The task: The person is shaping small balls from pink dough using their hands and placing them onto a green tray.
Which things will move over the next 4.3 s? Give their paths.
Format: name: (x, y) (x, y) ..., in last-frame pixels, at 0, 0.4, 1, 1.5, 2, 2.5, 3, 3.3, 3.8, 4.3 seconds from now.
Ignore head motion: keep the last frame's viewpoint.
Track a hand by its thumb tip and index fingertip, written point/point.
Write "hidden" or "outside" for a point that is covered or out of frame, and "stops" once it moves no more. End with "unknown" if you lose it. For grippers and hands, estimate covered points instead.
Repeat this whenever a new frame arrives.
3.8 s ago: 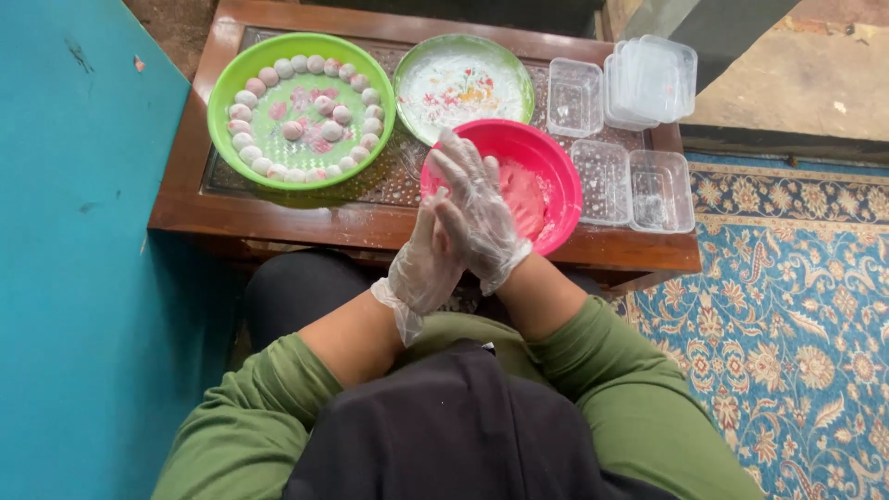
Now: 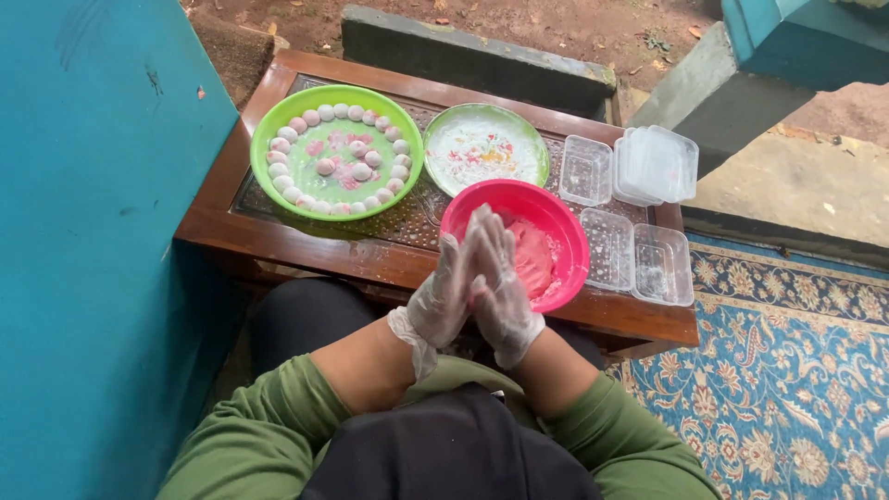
small pink dough ball: hidden hidden (444, 280) (541, 166) (522, 181) (522, 187) (522, 140) (507, 133) hidden hidden
left hand: (462, 241)/(493, 211) (500, 262)/(480, 211) (437, 231)/(430, 185) (436, 263)/(430, 236) stops
right hand: (470, 285)/(471, 230) (432, 312)/(427, 250) (438, 253)/(427, 256) (536, 157)/(534, 155) (537, 161)/(534, 159) (524, 177)/(527, 186) (542, 155)/(544, 160) (517, 158)/(509, 142) (519, 167)/(520, 168) (528, 180)/(532, 173)

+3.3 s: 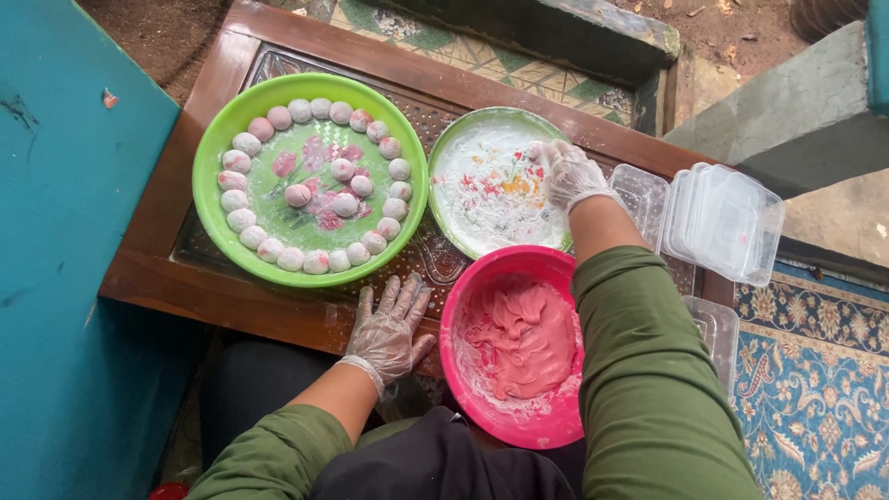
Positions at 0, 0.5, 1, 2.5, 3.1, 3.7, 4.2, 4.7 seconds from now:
small pink dough ball: (538, 151) hidden hidden hidden (308, 227) stops
left hand: (433, 339)/(426, 292) (428, 337)/(421, 290) (432, 340)/(426, 292) (432, 339)/(427, 292) (428, 339)/(423, 291) (450, 396)/(471, 358) (489, 406)/(470, 384) (488, 437)/(468, 385)
right hand: (545, 178)/(539, 153) (547, 195)/(547, 190) (556, 210)/(562, 198) (364, 225)/(366, 214) (450, 250)/(447, 228) (535, 308)/(534, 294) (514, 300)/(514, 294) (551, 342)/(541, 319)

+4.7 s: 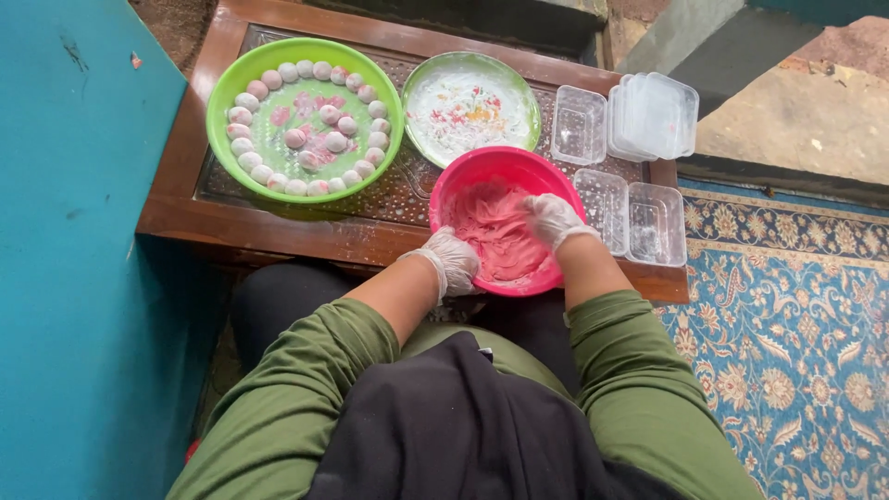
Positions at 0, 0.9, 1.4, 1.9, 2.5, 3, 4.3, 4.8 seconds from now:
piece of pink dough: (529, 211) (516, 214) (444, 248) (446, 253) (461, 261) (464, 274) (447, 269) (458, 269)
left hand: (484, 298)/(462, 271) (495, 240)/(502, 226) (441, 238)/(447, 228) (446, 250)/(449, 239) (457, 261)/(464, 247) (462, 266)/(468, 255) (452, 254)/(456, 243) (468, 271)/(474, 250)
right hand: (525, 221)/(515, 208) (538, 226)/(530, 191) (465, 272)/(469, 228) (510, 222)/(515, 209) (528, 209)/(524, 204) (517, 212)/(514, 211) (446, 290)/(446, 244) (457, 279)/(462, 268)

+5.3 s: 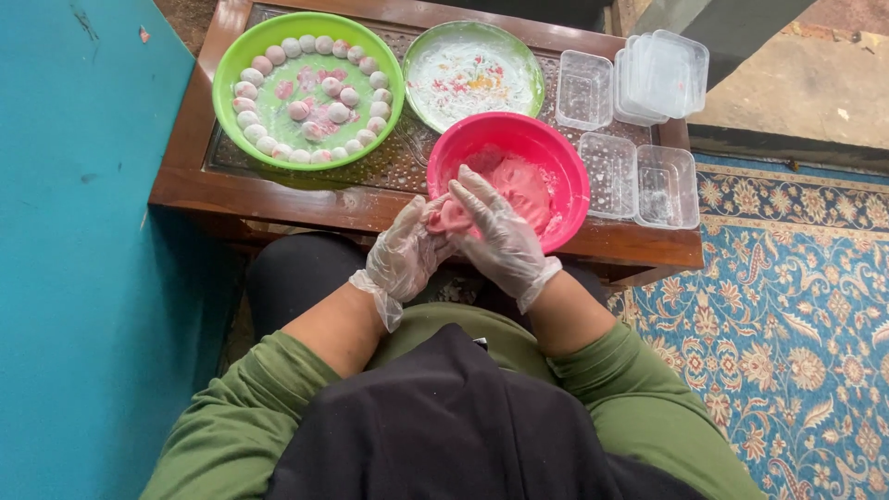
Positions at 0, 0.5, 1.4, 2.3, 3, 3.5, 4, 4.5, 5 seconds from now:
piece of pink dough: (447, 217) (453, 228) (442, 231) (439, 240) (444, 225) (453, 237) (438, 250) (460, 231) (440, 245)
left hand: (429, 200)/(452, 189) (454, 228)/(455, 226) (449, 230)/(445, 193) (439, 207)/(457, 212) (430, 211)/(462, 228) (448, 235)/(452, 249) (453, 227)/(456, 233) (441, 235)/(444, 245) (452, 236)/(457, 240)
right hand: (452, 228)/(450, 188) (462, 236)/(466, 215) (447, 255)/(442, 207) (439, 247)/(429, 201) (457, 233)/(456, 190) (460, 235)/(464, 229) (432, 249)/(430, 228) (464, 216)/(458, 226) (438, 247)/(435, 242)

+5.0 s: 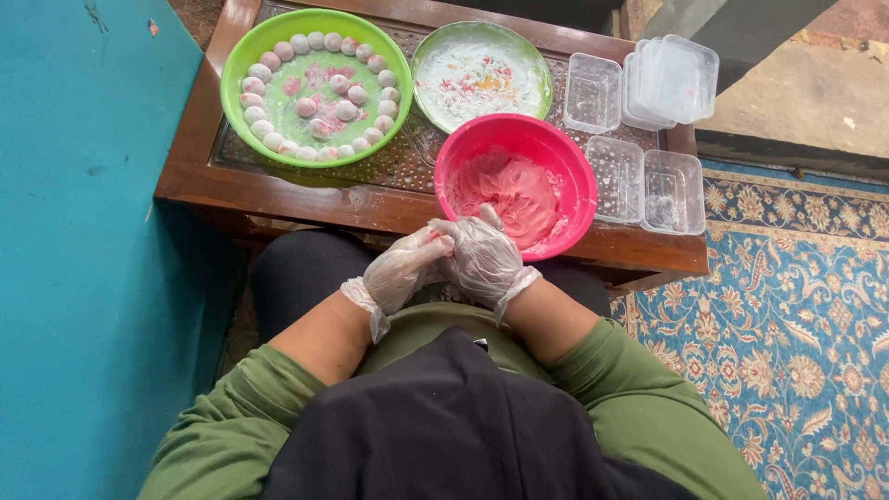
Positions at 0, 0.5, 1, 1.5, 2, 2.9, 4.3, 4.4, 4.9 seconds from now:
piece of pink dough: (446, 243) (465, 223) (443, 235) (447, 229) (453, 236) (445, 236) hidden hidden (442, 240)
left hand: (459, 234)/(464, 238) (443, 224)/(447, 236) (456, 235)/(451, 242) (422, 210)/(456, 228) (446, 233)/(446, 246) (443, 230)/(447, 245) (405, 201)/(459, 194) (412, 208)/(461, 201) (428, 213)/(443, 211)
right hand: (443, 244)/(441, 239) (485, 206)/(477, 220) (441, 253)/(453, 246) (454, 227)/(453, 192) (462, 242)/(465, 238) (454, 241)/(459, 236) (423, 268)/(405, 243) (434, 258)/(413, 237) (443, 232)/(433, 217)

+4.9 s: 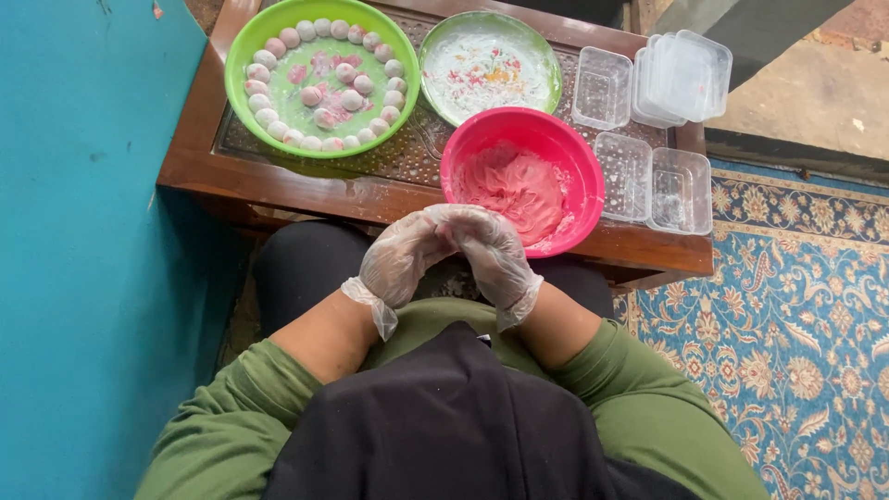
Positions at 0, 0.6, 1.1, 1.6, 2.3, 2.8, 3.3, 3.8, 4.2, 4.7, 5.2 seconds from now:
left hand: (436, 210)/(450, 208) (442, 217)/(450, 219) (446, 226)/(453, 219) (438, 211)/(448, 211) (441, 225)/(449, 216) (438, 230)/(441, 228) (440, 219)/(461, 204) (435, 212)/(449, 203) (444, 223)/(454, 212) (438, 225)/(443, 204) (442, 224)/(445, 200)
right hand: (450, 229)/(441, 214) (445, 237)/(433, 217) (441, 247)/(434, 209) (430, 253)/(428, 209) (432, 238)/(436, 214) (433, 242)/(433, 215) (437, 241)/(436, 223) (442, 235)/(443, 228) (440, 244)/(451, 193) (432, 245)/(433, 198) (435, 242)/(432, 223)

